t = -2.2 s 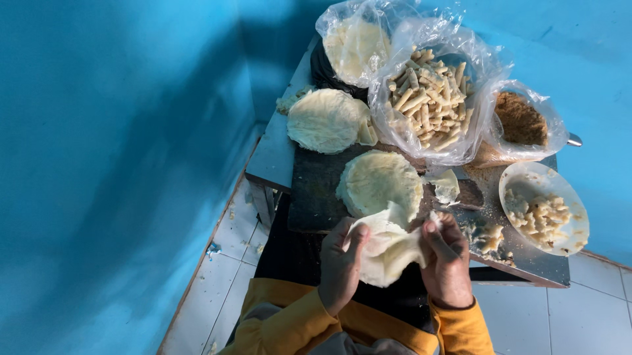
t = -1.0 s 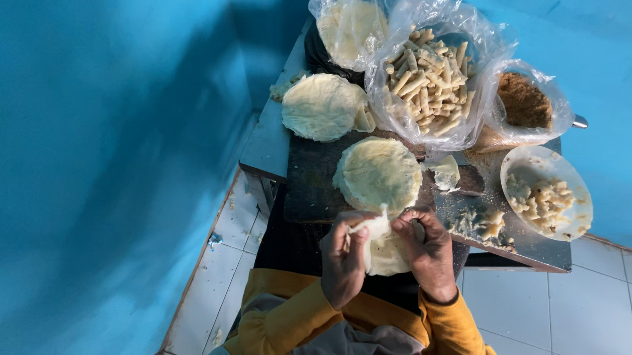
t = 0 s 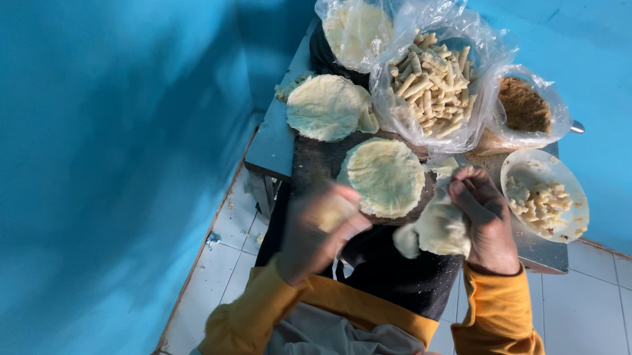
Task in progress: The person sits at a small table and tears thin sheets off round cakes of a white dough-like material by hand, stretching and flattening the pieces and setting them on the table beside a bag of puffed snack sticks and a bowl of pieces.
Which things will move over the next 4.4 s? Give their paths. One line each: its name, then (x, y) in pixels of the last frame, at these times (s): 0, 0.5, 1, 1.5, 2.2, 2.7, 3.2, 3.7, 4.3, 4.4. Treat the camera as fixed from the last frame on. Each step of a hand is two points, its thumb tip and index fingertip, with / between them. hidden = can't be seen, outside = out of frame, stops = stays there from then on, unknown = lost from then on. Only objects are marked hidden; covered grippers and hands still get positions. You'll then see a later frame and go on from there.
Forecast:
thin round dough sheet: (442, 225) (401, 192) (348, 171) (383, 189) (427, 124) (388, 166) (384, 174) stops
small torn dough scrap: (407, 240) (376, 235) (325, 221) (453, 178) stops
left hand: (359, 220)/(350, 205) (389, 191)/(389, 189) (331, 151)/(338, 157) (391, 168)/(385, 167) (406, 121)/(412, 116) (349, 168)/(358, 169) (344, 167)/(359, 165) (365, 184)/(364, 176) (371, 195)/(374, 168) (372, 194)/(380, 167)
right hand: (455, 190)/(460, 177) (450, 197)/(449, 157) (382, 248)/(374, 247) (393, 208)/(405, 158) (459, 134)/(461, 132) (395, 203)/(385, 190) (423, 177)/(418, 165) (401, 186)/(405, 179) (407, 185)/(412, 160) (410, 188)/(416, 163)

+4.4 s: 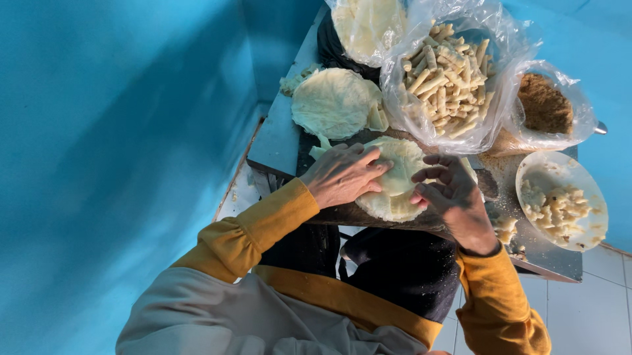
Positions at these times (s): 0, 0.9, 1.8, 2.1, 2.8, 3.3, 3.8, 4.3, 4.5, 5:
thin round dough sheet: (397, 173) (398, 174) (397, 171) (400, 174) (390, 174) (380, 176) (384, 175) (400, 188) (403, 217) (455, 137)
left hand: (379, 194)/(388, 165) (381, 192)/(390, 166) (379, 191)/(387, 167) (381, 191)/(386, 168) (371, 195)/(357, 187) (353, 183)/(358, 175) (363, 163)/(363, 158) (420, 182)/(434, 164) (417, 178)/(428, 161) (424, 129)/(422, 127)
right hand: (420, 189)/(426, 163) (409, 194)/(412, 171) (412, 186)/(403, 183) (421, 156)/(419, 148) (404, 149)/(407, 139) (378, 148)/(375, 142) (388, 161)/(391, 141) (405, 198)/(410, 175) (437, 189)/(439, 172) (477, 147)/(476, 140)

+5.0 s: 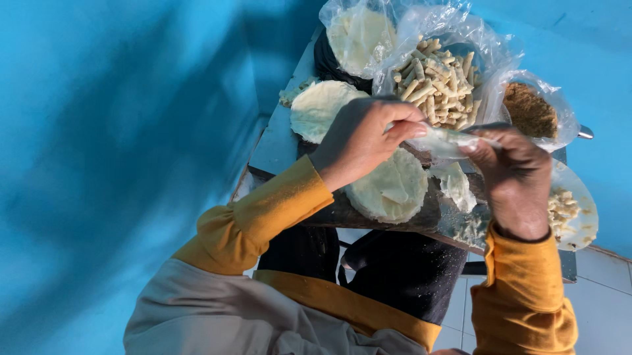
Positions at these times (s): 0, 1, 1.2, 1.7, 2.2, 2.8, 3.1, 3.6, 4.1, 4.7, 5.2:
thin round dough sheet: (444, 142) (387, 174) (379, 168) (386, 179) stops
thin round dough sheet: (320, 108) (320, 108) (320, 108) (330, 117) (335, 115) (397, 208) (410, 230) (381, 226) (375, 244) (373, 254) (371, 267)
left hand: (416, 137)/(415, 134) (366, 208)/(368, 203) (371, 214)/(372, 205) (328, 89)/(319, 66) (342, 80)/(337, 70) (387, 190)/(387, 190) (394, 216)/(393, 225) (381, 241)/(386, 237) (369, 248)/(373, 247) (376, 263)/(376, 263) (353, 265)/(352, 259)
right hand: (469, 152)/(468, 145) (409, 217)/(401, 205) (386, 207)/(381, 179) (373, 212)/(365, 179) (373, 209)/(365, 178) (415, 163)/(415, 156) (412, 192)/(408, 180) (392, 246)/(397, 234) (402, 245)/(399, 237) (396, 265)/(393, 259) (403, 260)/(407, 246)

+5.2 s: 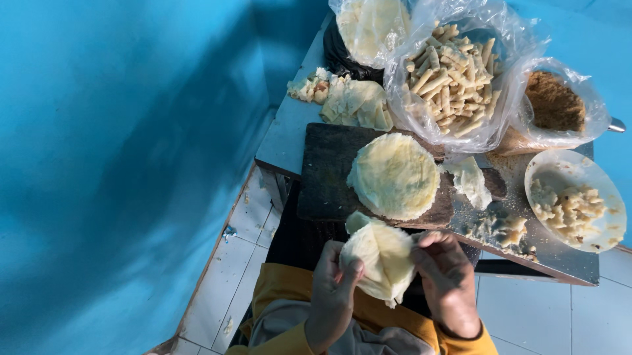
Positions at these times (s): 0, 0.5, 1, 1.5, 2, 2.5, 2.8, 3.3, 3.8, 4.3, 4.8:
thin round dough sheet: (380, 260) (374, 261) (342, 110) (345, 101) stops
thin round dough sheet: hidden hidden (448, 266) (428, 222) (415, 233) (409, 241) (406, 236) (403, 251) (440, 267) (396, 164) (396, 173)
thin round dough sheet: hidden hidden hidden hidden hidden hidden hidden hidden (346, 237) (354, 207) (310, 202)
left hand: (362, 259)/(361, 253) (375, 266)/(376, 246) (323, 86)/(327, 103) (415, 240)/(414, 224) (418, 252)/(413, 233) (398, 244)/(399, 244) (396, 245)/(398, 243) (379, 231)/(390, 229) (314, 222)/(319, 214) (352, 197)/(355, 178) (383, 208)/(375, 195)
right hand: (414, 255)/(418, 240) (404, 264)/(398, 257) (461, 247)/(452, 235) (430, 242)/(433, 210) (424, 249)/(428, 234) (426, 250)/(431, 243) (417, 256)/(422, 242) (437, 246)/(436, 228) (468, 237)/(466, 233) (429, 160)/(432, 148) (428, 185)/(439, 166)

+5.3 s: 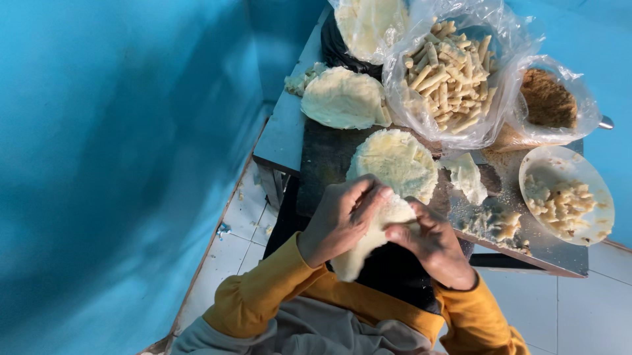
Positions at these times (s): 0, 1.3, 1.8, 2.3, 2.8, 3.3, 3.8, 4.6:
thin round dough sheet: (373, 233) (399, 223) (392, 226) (388, 222) (393, 237) (392, 242) (384, 248) (381, 245)
left hand: (386, 192)/(381, 198) (392, 237)/(400, 219) (386, 239)/(392, 221) (392, 239)/(393, 229) (383, 239)/(392, 223) (387, 249)/(384, 225) (378, 240)/(382, 231) (364, 234)/(367, 232)
right hand: (395, 229)/(397, 207) (420, 237)/(421, 227) (413, 233)/(420, 225) (405, 243)/(408, 234) (401, 245)/(404, 235) (407, 240)/(407, 230) (393, 245)/(399, 230) (406, 240)/(411, 221)

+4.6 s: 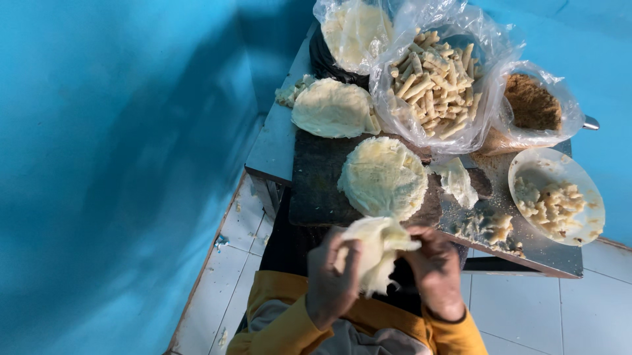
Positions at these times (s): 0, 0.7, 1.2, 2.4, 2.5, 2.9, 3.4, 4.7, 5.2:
ragged torn dough sheet: hidden (302, 237) (308, 156) stops
thin round dough sheet: (375, 251) (434, 231) (347, 215) (379, 228) (380, 230) (368, 219) (393, 237) (381, 236) (393, 240)
left hand: (357, 241)/(361, 239) (283, 225)/(281, 214) (345, 194)/(334, 181) (368, 218)/(371, 206) (365, 216)/(369, 203) (342, 196)/(368, 191) (371, 219)/(375, 179) (369, 202)/(357, 180) (378, 233)/(372, 229)
right hand: (401, 246)/(405, 226) (444, 211)/(440, 200) (371, 215)/(364, 183) (407, 214)/(400, 207) (405, 214)/(400, 206) (411, 214)/(420, 190) (419, 242)/(413, 227) (412, 261)/(408, 224) (418, 260)/(417, 225)

